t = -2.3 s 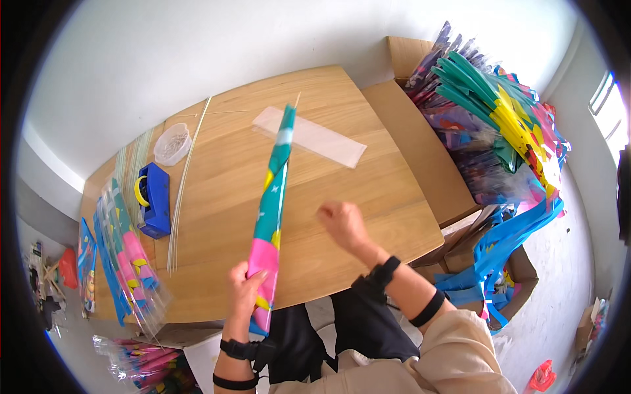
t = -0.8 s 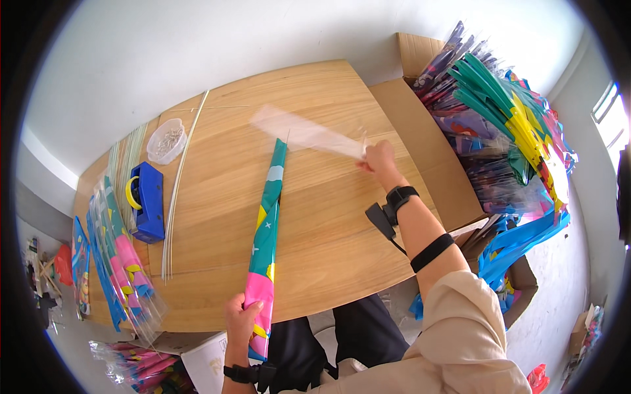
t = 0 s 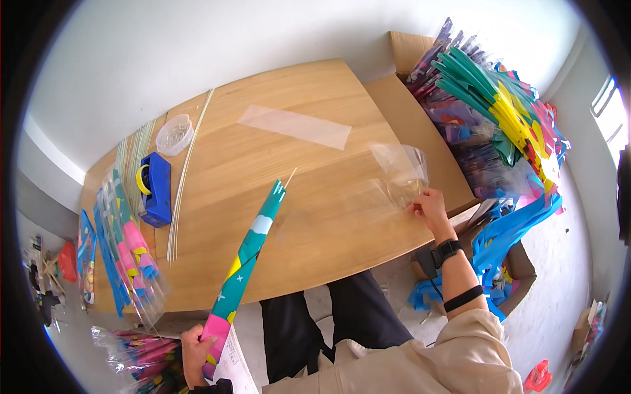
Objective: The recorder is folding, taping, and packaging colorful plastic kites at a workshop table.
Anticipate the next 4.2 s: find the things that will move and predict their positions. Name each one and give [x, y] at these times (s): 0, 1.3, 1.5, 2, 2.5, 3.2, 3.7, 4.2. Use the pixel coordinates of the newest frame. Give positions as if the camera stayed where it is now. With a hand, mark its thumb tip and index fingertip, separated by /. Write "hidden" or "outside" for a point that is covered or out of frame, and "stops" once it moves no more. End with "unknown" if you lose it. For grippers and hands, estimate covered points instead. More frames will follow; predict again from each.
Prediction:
rolled teal and pink kite: [240, 274] [231, 320] [237, 319] [243, 325] [250, 331] [210, 225] [248, 235] [244, 230]
clear plastic sleeve: [399, 175] [365, 197] [366, 196] [369, 201] [358, 214] [207, 161] [250, 188] [248, 188]
left hand: [214, 341]/[210, 337] [189, 379]/[182, 374] [193, 373]/[186, 376] [198, 375]/[190, 377] [211, 375]/[204, 371] [238, 299]/[236, 305] [256, 303]/[246, 292] [279, 350]/[271, 341]
right hand: [413, 197]/[415, 199] [299, 250]/[306, 235] [301, 243]/[304, 238] [302, 253]/[304, 251] [303, 276]/[305, 274] [245, 315]/[239, 303] [257, 268]/[256, 260] [257, 262]/[256, 254]

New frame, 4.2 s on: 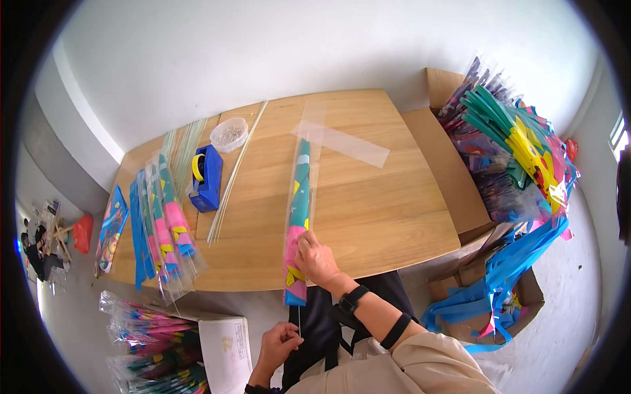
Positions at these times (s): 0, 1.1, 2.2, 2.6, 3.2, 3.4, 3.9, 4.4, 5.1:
rolled teal and pink kite: [298, 219] [307, 184] [315, 185] stops
clear plastic sleeve: [303, 187] [307, 192] [314, 197] [314, 197] [316, 198] [318, 197] [316, 193] stops
left hand: [301, 339]/[294, 330] [291, 269]/[304, 281] [300, 277]/[298, 270] [299, 284]/[314, 260] [313, 290]/[316, 271] [314, 286]/[316, 276] [316, 274]/[311, 277] [314, 275]/[307, 262] [335, 250]/[316, 245]
right hand: [297, 254]/[298, 247] [304, 284]/[305, 281] [450, 290]/[454, 288] [355, 275]/[342, 260] [352, 282]/[340, 268] [349, 283]/[342, 271] [340, 269]/[347, 269] [342, 270]/[347, 256] [337, 299]/[344, 260]

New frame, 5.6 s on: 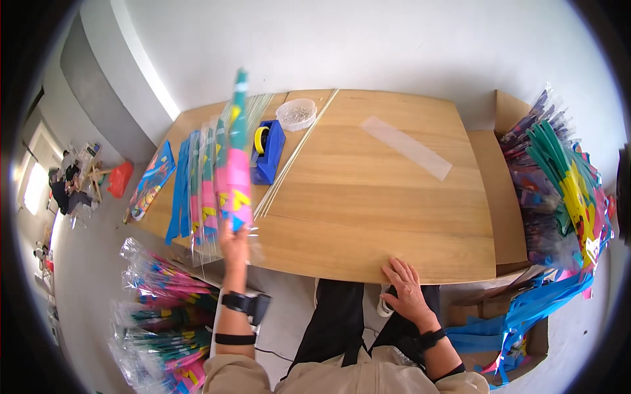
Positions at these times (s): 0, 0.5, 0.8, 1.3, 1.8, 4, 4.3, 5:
rolled teal and pink kite: [237, 156] [229, 174] stops
clear plastic sleeve: [237, 163] [229, 178] stops
Pikachu kite with blue tails: hidden [585, 193] [584, 192] [599, 182] [501, 231] [400, 207] [404, 206] [422, 205]
left hand: [252, 222]/[246, 215] [230, 230]/[226, 222] [292, 286]/[290, 282] [316, 284]/[318, 281] [401, 244]/[419, 229] [321, 261]/[316, 239] [309, 259]/[292, 238] [466, 253]/[470, 234]
right hand: [387, 296]/[390, 267] [493, 249]/[497, 244] [576, 212]/[579, 213] [590, 211]/[592, 214] [502, 276]/[508, 271] [425, 276]/[436, 254] [439, 273]/[458, 253] [437, 275]/[453, 256]

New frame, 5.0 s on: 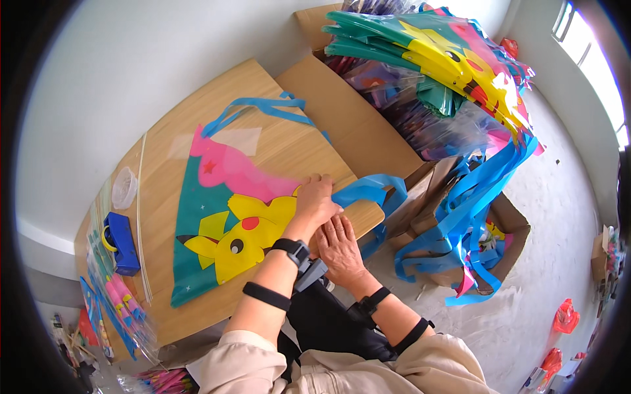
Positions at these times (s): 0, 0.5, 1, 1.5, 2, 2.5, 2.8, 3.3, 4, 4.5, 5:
left hand: [338, 208]/[329, 185] [351, 230]/[353, 212] [172, 310]/[172, 295] [290, 222]/[278, 199] [299, 230]/[291, 233] [299, 253]/[289, 254] [254, 249]/[247, 254] [254, 254]/[246, 255] [210, 275]/[204, 279] [216, 275]/[206, 278] [158, 300]/[153, 297]
right hand: [315, 255]/[319, 225] [316, 260]/[318, 228] [307, 255]/[317, 224] [308, 255]/[320, 223] [309, 256]/[321, 225] [306, 255]/[317, 225] [307, 255]/[318, 223] [316, 237]/[325, 201] [324, 232]/[333, 196] [230, 300]/[219, 268] [227, 301]/[219, 268]

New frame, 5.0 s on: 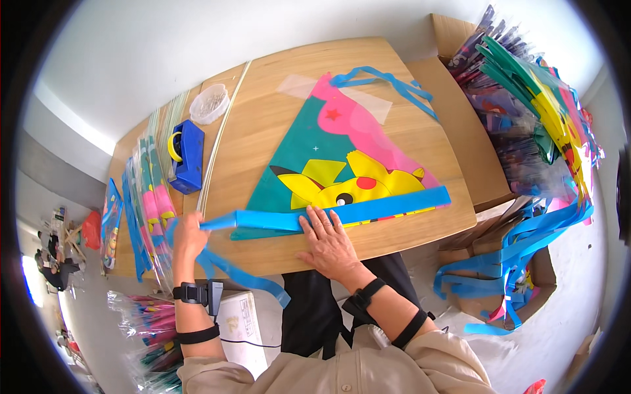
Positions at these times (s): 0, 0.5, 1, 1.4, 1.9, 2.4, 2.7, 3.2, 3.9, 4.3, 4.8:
left hand: [210, 228]/[205, 224] [451, 230]/[470, 182] [314, 242]/[296, 216] [312, 243]/[295, 217] unknown
right hand: [299, 254]/[305, 218] [297, 255]/[304, 222] [304, 248]/[305, 220] [365, 190]/[367, 185] [489, 178]/[496, 172] [425, 195]/[421, 178] [435, 198]/[438, 196] [434, 198]/[445, 195] [433, 201]/[444, 196] [403, 243]/[405, 230] [426, 194]/[424, 189]

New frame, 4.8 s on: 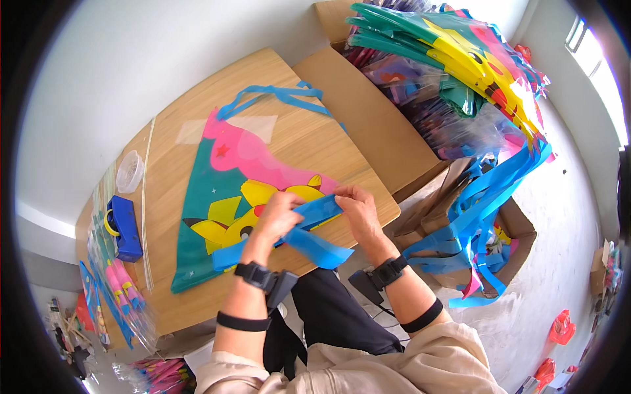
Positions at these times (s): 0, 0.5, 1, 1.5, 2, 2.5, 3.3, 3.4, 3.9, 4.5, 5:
thin pale kite rod: hidden hidden hidden hidden hidden hidden [170, 222] [247, 231] [260, 236] [248, 244] [252, 243]
left hand: [299, 219]/[304, 205] [230, 249]/[227, 246] [237, 263]/[235, 253] [224, 250]/[223, 248] [227, 247]/[223, 247] [166, 247]/[159, 247] [167, 266]/[166, 261] [179, 274]/[179, 270] [186, 282]/[188, 277] [182, 285]/[183, 281] [175, 287]/[167, 277]
right hand: [335, 198]/[334, 192] [316, 228]/[308, 211] [328, 202]/[327, 200] [329, 193]/[338, 186] [301, 213]/[291, 198] [264, 266]/[252, 242] [265, 263]/[254, 240] [265, 262]/[254, 240] [269, 258]/[257, 241] stops

